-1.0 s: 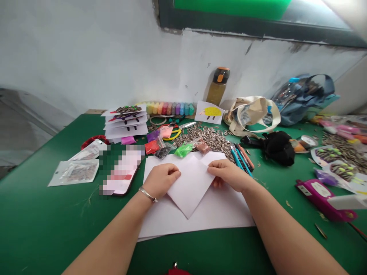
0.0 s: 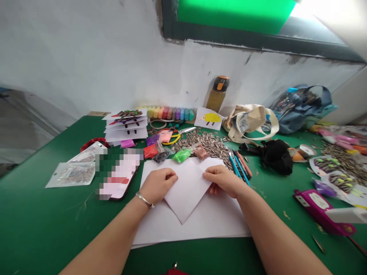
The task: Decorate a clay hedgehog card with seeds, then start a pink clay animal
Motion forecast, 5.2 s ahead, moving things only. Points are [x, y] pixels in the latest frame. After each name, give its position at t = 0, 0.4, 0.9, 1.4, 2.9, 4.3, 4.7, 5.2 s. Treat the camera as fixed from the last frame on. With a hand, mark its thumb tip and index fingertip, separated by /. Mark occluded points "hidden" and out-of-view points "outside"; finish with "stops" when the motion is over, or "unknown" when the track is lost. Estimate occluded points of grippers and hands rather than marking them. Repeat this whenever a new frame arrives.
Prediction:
white paper sheet: [186, 189] [186, 190] [188, 186] [190, 182] [191, 187] [194, 181] [195, 180] [200, 177]
left hand: [176, 176]/[177, 181] [176, 177]/[177, 181] [177, 176]/[178, 181] [174, 179]/[176, 179] [186, 190]/[185, 179] [185, 196]/[189, 182] [187, 200]/[189, 181] [197, 200]/[201, 183]
right hand: [202, 175]/[207, 182] [202, 176]/[208, 182] [204, 173]/[207, 183] [202, 174]/[206, 184] [205, 177]/[207, 183] [205, 184]/[212, 191] [206, 188]/[210, 193] [204, 184]/[212, 191]

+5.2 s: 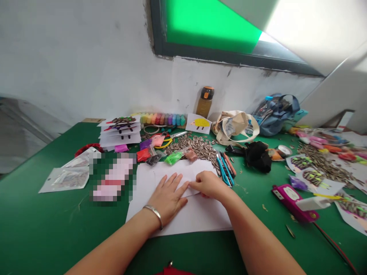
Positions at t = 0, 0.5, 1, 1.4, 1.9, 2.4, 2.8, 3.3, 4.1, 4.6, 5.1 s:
white paper sheet: [188, 177] [182, 179] [182, 179] [182, 179] [182, 179] [182, 179] [182, 179] [182, 179] [182, 179] [181, 178] [181, 182]
blue utility knife: [223, 170] [221, 161] [221, 161] [219, 159] [205, 180] [206, 182] [206, 183] [208, 181] [205, 179] [202, 181] [194, 182]
left hand: [186, 199]/[189, 183] [181, 195]/[186, 185] stops
right hand: [192, 183]/[199, 190] [221, 167]/[224, 168] [225, 168]/[225, 161] [224, 166]/[222, 156] [211, 186]/[205, 176] [215, 187]/[208, 177] [214, 188]/[206, 179] [215, 185]/[209, 176] [213, 184]/[206, 175] [209, 186]/[202, 175] [204, 187]/[197, 176]

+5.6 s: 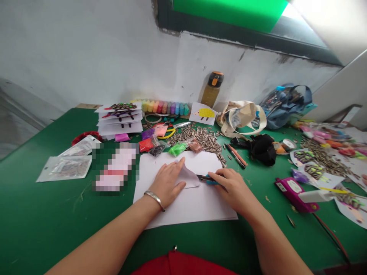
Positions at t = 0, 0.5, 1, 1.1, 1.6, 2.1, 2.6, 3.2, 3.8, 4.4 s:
blue utility knife: [208, 180] [209, 185] [209, 187] [210, 188] [206, 189] [206, 192] [203, 193] [201, 195] [196, 196] [197, 200]
left hand: [182, 182]/[184, 160] [185, 184]/[186, 169] [187, 183]/[188, 169] [187, 183]/[188, 169] [186, 182]/[188, 169] [186, 183]/[188, 169] [186, 183]/[188, 169] [192, 185]/[188, 169] unknown
right hand: [218, 183]/[208, 174] [217, 188]/[207, 178] [220, 192]/[209, 183] [221, 194]/[210, 184] [215, 195]/[205, 184] [215, 199]/[207, 186] [212, 199]/[204, 186] [208, 202]/[200, 189] [204, 203]/[196, 189] [210, 209]/[201, 195]

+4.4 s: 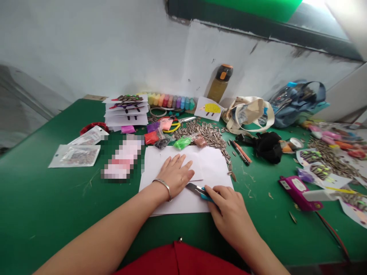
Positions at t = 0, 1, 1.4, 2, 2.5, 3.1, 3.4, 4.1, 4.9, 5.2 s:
blue utility knife: [200, 192] [217, 183] [211, 184] [190, 185] [187, 186] [183, 189] [178, 188] [174, 189] [197, 198] [238, 165]
left hand: [193, 172]/[192, 163] [192, 176]/[191, 163] [190, 173]/[191, 163] [185, 162]/[189, 163] [187, 161]/[189, 165] [187, 160]/[190, 165] [185, 158]/[190, 165] [186, 157]/[190, 166] [188, 167]/[190, 167] [188, 181]/[190, 167]
right hand: [213, 201]/[204, 188] [225, 192]/[220, 180] [222, 192]/[214, 180] [199, 191]/[192, 182] [197, 193]/[188, 183] [194, 195]/[185, 183] [188, 194]/[180, 184] [187, 197]/[176, 184] [212, 204]/[198, 192] [237, 170]/[242, 157]

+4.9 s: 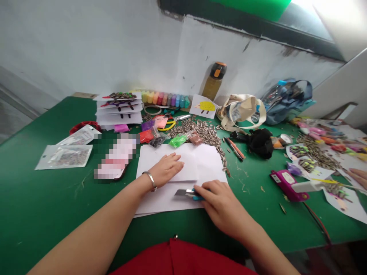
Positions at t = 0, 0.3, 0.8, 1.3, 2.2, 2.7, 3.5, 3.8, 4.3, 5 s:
small white paper card: hidden hidden hidden hidden [190, 148] [187, 151] [201, 136] [193, 137] [188, 138] [187, 134]
blue utility knife: [192, 195] [232, 161] [227, 155] [233, 163] stops
left hand: [184, 164]/[185, 165] [184, 179]/[185, 165] [184, 182]/[186, 167] [181, 168]/[180, 174] [174, 152]/[170, 156] [167, 147]/[164, 153] [173, 152]/[168, 158] [175, 156]/[169, 161] [170, 157]/[166, 160] [186, 181]/[187, 173]
right hand: [207, 200]/[194, 189] [232, 167]/[236, 154] [227, 160]/[228, 154] [191, 167]/[181, 160] [207, 141]/[206, 148] [204, 143]/[205, 152] [212, 138]/[209, 137] [203, 144]/[203, 149] [200, 157]/[194, 152] [197, 152]/[193, 146]

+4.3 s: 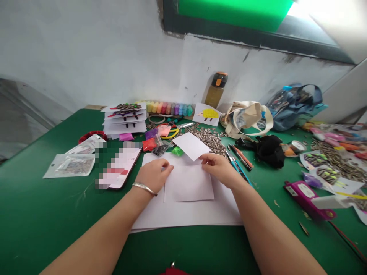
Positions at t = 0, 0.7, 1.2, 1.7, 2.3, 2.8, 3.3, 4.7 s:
white paper sheet: [190, 183] [191, 183] [194, 181] [195, 181] [195, 194] [195, 197] [196, 199] [188, 184]
left hand: [172, 166]/[169, 169] [190, 192]/[191, 183] [196, 200]/[195, 180] [196, 199]/[195, 182] [204, 214]/[205, 205] [208, 220]/[209, 219] unknown
right hand: [204, 166]/[198, 160] [201, 160]/[197, 154] [200, 161]/[196, 152] [198, 164]/[192, 162] [190, 176]/[184, 175] [192, 182]/[184, 177] [190, 184]/[181, 188] [192, 172]/[185, 171]

